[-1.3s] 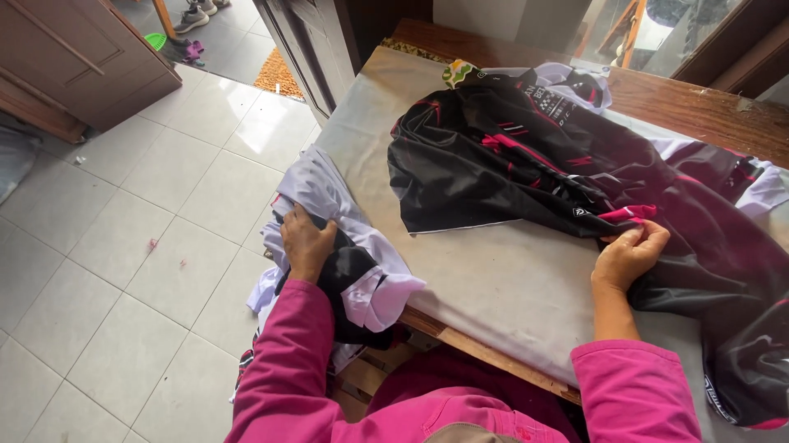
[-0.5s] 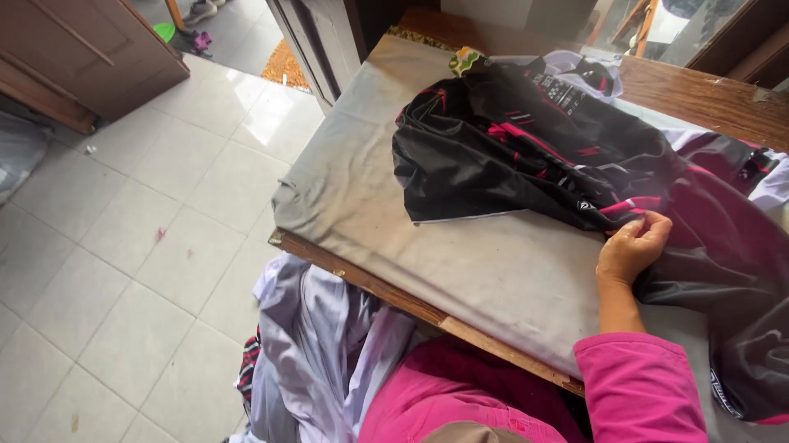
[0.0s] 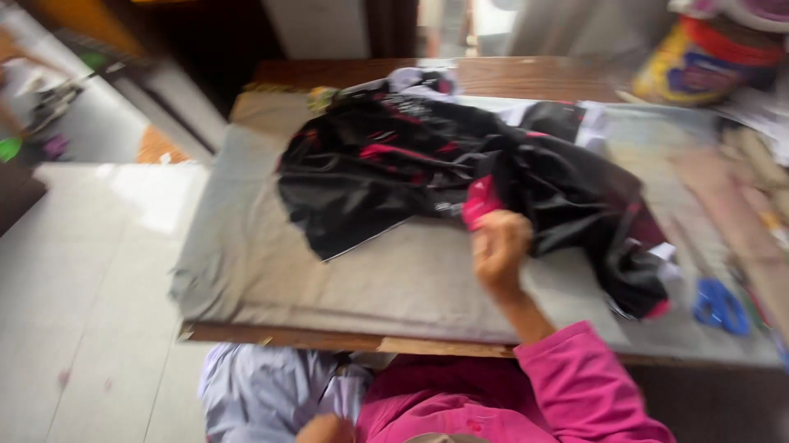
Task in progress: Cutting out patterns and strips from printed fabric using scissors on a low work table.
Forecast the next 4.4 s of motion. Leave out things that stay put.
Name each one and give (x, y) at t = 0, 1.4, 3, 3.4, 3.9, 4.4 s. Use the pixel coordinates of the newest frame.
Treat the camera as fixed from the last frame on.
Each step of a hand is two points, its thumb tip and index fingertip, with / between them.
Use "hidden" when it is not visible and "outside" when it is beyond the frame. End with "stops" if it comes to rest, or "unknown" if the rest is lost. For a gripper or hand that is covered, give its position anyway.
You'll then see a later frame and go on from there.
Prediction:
black and pink printed jersey fabric: (469, 172) (487, 222) (444, 151) (435, 165) (397, 195) (416, 188)
left hand: (350, 435)/(342, 433) (350, 215)/(373, 205) (319, 196)/(310, 200) (300, 198)/(285, 195) (257, 273)/(224, 280) (379, 285)/(366, 275)
right hand: (486, 232)/(480, 226) outside (643, 238)/(670, 224) (643, 259)/(654, 243) (637, 311)/(627, 295) (642, 321)/(638, 316)

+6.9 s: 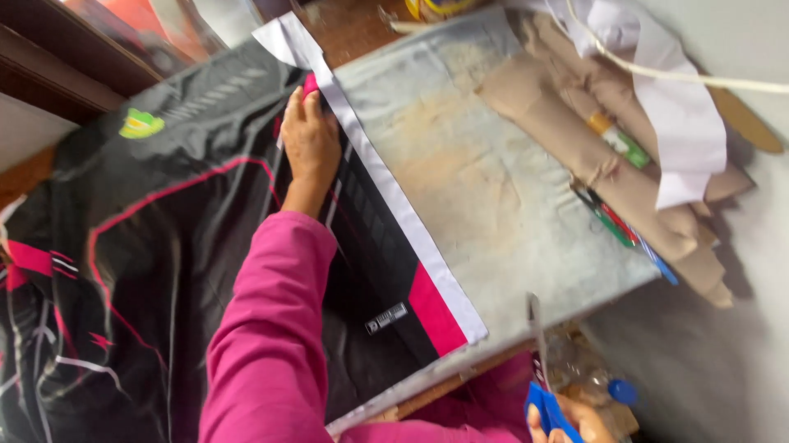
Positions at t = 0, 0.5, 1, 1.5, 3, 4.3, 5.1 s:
black and pink printed jersey fabric: (197, 252) (220, 270) stops
blue-handled scissors: (542, 384) (522, 432) (507, 415) (504, 409) (485, 383) (462, 358) (456, 351)
left hand: (329, 117)/(314, 94) (426, 334)/(408, 294) (423, 333)/(407, 292) (422, 333)/(406, 292) (430, 343)/(410, 295) (426, 346)/(407, 298) (425, 347)/(406, 299)
right hand: (550, 394)/(532, 416) outside outside (508, 438)/outside (482, 402)/(497, 416) (460, 369)/(474, 385) (450, 362)/(468, 375)

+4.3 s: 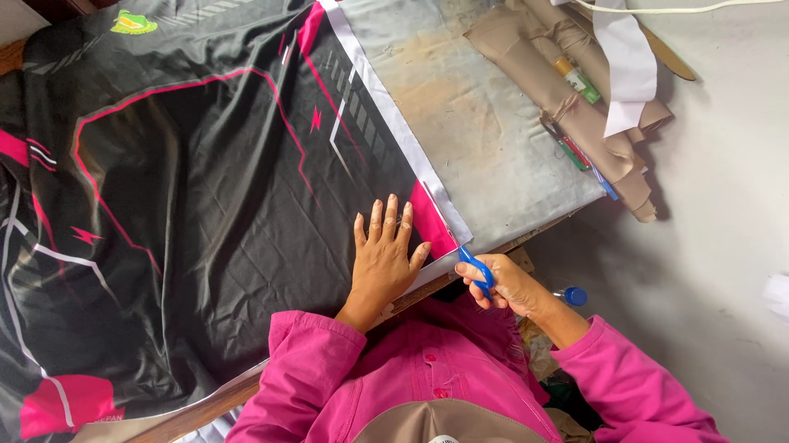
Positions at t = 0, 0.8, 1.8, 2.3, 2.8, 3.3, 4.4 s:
black and pink printed jersey fabric: (216, 197) (216, 197) (216, 197) (216, 197) (216, 197) (216, 201) (240, 218)
blue-handled scissors: (461, 251) (457, 244) (450, 228) (445, 221) (439, 213) (477, 201) (516, 257)
left hand: (429, 243)/(410, 205) (428, 244)/(410, 206) (429, 244)/(409, 206) (428, 244)/(409, 206) (429, 245)/(410, 206) (432, 268)/(431, 235) (447, 348)/(450, 349)
right hand: (458, 264)/(467, 281) (449, 257)/(463, 272) (440, 239)/(454, 257) (435, 233)/(450, 248) (427, 219)/(442, 238) (462, 229)/(476, 236) (505, 287)/(519, 281)

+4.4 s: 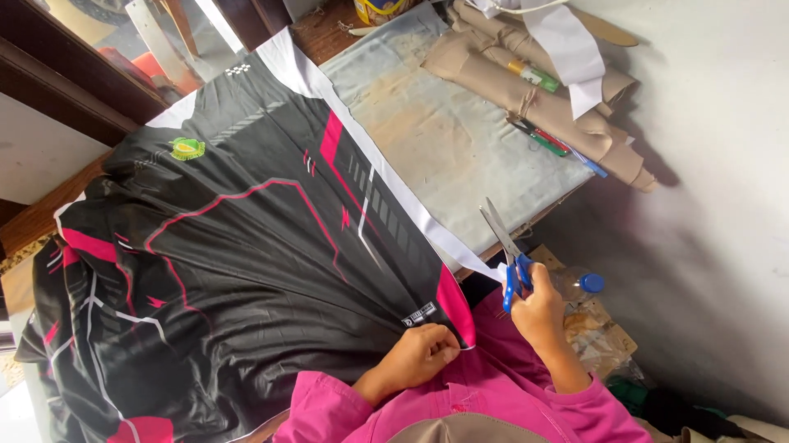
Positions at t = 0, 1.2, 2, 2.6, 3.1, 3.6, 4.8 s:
blue-handled scissors: (509, 252) (477, 297) (464, 282) (462, 279) (448, 268) (446, 267) (432, 251)
left hand: (453, 351)/(456, 352) (408, 242)/(395, 215) stops
right hand: (504, 283)/(517, 275) (477, 316)/(492, 331) (464, 295)/(472, 310) (460, 297)/(473, 310) (445, 279)/(456, 295) (443, 282)/(456, 296) (428, 265)/(443, 278)

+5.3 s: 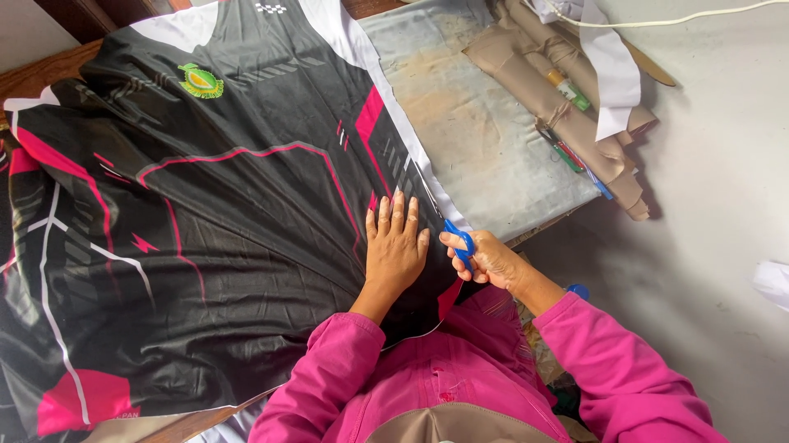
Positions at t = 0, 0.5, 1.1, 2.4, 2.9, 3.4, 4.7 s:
black and pink printed jersey fabric: (247, 221) (247, 221) (247, 221) (247, 221) (247, 221) (254, 209) (276, 242)
blue-handled scissors: (446, 224) (446, 222) (440, 212) (476, 219) (515, 246) (523, 240) (580, 268)
left hand: (427, 231)/(415, 199) (427, 232)/(415, 199) (427, 232)/(415, 200) (466, 299)/(471, 278) unknown
right hand: (441, 232)/(450, 254) (439, 226)/(447, 249) (432, 223)/(442, 241) (467, 240)/(472, 255) (512, 261)/(507, 280) (479, 264)/(501, 255) (537, 287)/(545, 286)

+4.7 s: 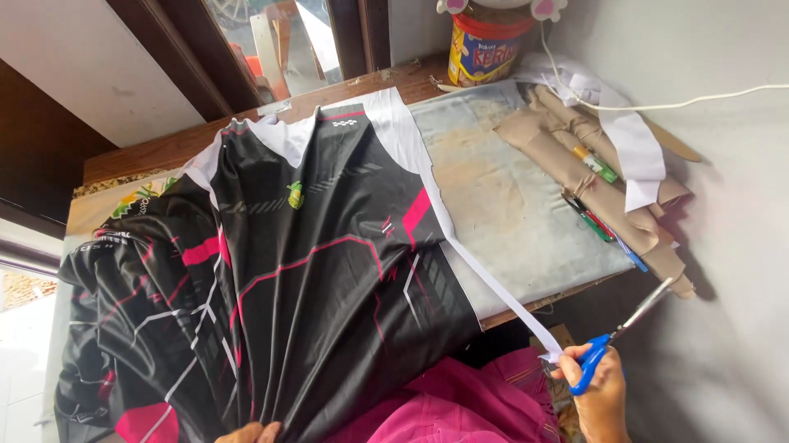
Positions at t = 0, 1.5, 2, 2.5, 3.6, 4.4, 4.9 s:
black and pink printed jersey fabric: (320, 283) (328, 300) (333, 305) (332, 305) (325, 311) (307, 302) (307, 302)
blue-handled scissors: (608, 340) (625, 369) (670, 407) (495, 352) (511, 345) (510, 379) (497, 359)
left hand: (271, 419)/(245, 442) (456, 415)/(452, 410) (460, 411)/(450, 407) (263, 257)/(234, 255) (368, 192)/(369, 195) (441, 230)/(434, 209) (439, 274)/(428, 247)
right hand: (561, 355)/(570, 355) (581, 383)/(591, 385) (610, 406)/(625, 405) (471, 369)/(486, 365) (497, 371)/(500, 368) (512, 403)/(518, 415) (499, 382)/(505, 395)

